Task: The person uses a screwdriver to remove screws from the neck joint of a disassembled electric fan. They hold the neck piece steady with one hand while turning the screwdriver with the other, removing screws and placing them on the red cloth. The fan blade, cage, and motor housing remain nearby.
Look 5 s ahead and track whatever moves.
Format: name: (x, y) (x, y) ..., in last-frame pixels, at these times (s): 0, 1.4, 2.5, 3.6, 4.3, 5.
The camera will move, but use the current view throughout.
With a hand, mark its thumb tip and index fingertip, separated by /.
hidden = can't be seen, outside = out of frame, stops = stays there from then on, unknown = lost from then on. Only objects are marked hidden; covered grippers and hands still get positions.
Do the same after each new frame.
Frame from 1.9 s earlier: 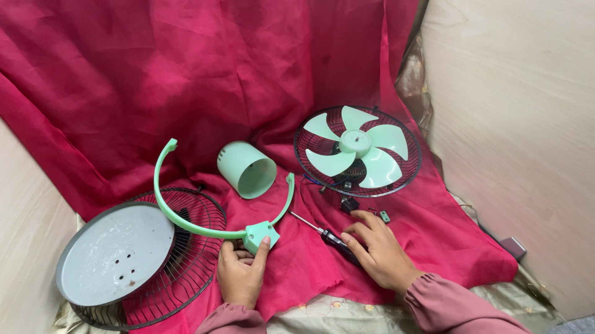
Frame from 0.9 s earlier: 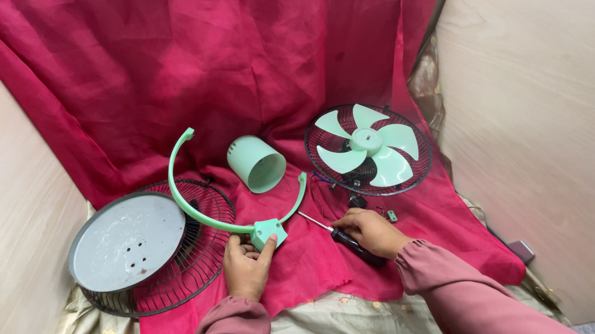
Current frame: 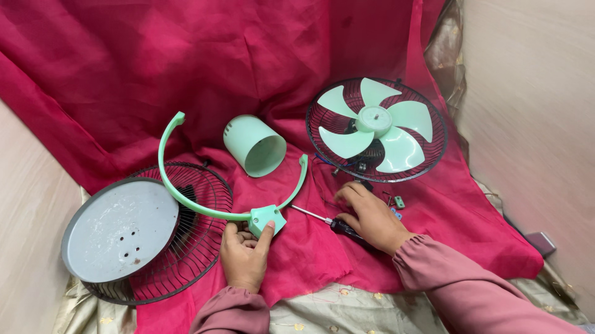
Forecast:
mint green curved fan neck bracket: (264, 218) (255, 199) (248, 203) (242, 206) (249, 209) (249, 211)
small dark screw: (387, 194) (387, 194) hidden hidden hidden (421, 62)
left hand: (272, 224)/(251, 223) (254, 208)/(231, 201) (254, 215)/(223, 205) (250, 218)/(220, 207) (258, 222)/(227, 214) (258, 223)/(228, 213)
right hand: (341, 217)/(341, 201) (328, 209)/(327, 202) (347, 227)/(348, 220) (353, 206)/(358, 199) (387, 199)/(389, 193) (432, 62)/(424, 63)

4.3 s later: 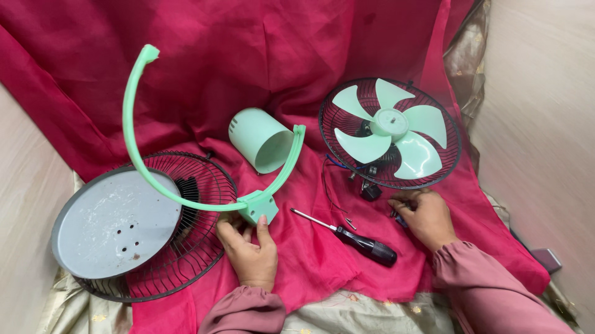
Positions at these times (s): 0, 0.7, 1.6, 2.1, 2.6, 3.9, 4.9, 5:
mint green curved fan neck bracket: (257, 204) (257, 206) (256, 142) (255, 146) (255, 152) (256, 148) (257, 169) (255, 178)
small dark screw: hidden (456, 67) (399, 79) (422, 72) (425, 72) hidden hidden hidden
left hand: (265, 219)/(234, 208) (265, 219)/(235, 207) (272, 153)/(219, 142) (269, 158)/(219, 145) (269, 164)/(219, 147) (263, 159)/(225, 136) (267, 182)/(233, 161) (267, 191)/(233, 169)
right hand: (395, 204)/(397, 198) (467, 69)/(458, 68) (413, 80)/(401, 79) (426, 83)/(422, 75) (433, 81)/(424, 81) (321, 198)/(318, 189) (339, 252)/(358, 235) (343, 254)/(357, 235)

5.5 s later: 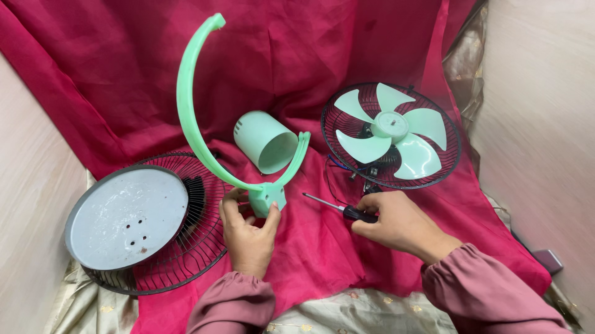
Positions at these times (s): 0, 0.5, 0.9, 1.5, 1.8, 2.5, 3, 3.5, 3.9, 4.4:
mint green curved fan neck bracket: (266, 196) (268, 207) (267, 207) (266, 206) (267, 201) (257, 166) (259, 167) (259, 168) (258, 174) (254, 178)
black-handled screwdriver: (355, 213) (351, 207) (351, 207) (339, 199) (348, 190) (344, 167) (340, 167) (341, 167) (337, 175) (333, 176)
left hand: (275, 205)/(246, 189) (276, 217)/(249, 201) (275, 215)/(249, 202) (276, 216)/(250, 201) (276, 209)/(251, 195) (265, 171)/(244, 152) (267, 173)/(246, 155) (267, 174)/(247, 157) (265, 180)/(245, 164) (262, 184)/(240, 168)
right hand: (357, 226)/(362, 215) (357, 215)/(347, 218) (357, 198)/(349, 214) (360, 200)/(353, 188) (381, 167)/(368, 174) (377, 160)/(366, 150) (370, 161)/(361, 153) (371, 161)/(361, 153) (349, 180)/(347, 161) (367, 160)/(349, 153)

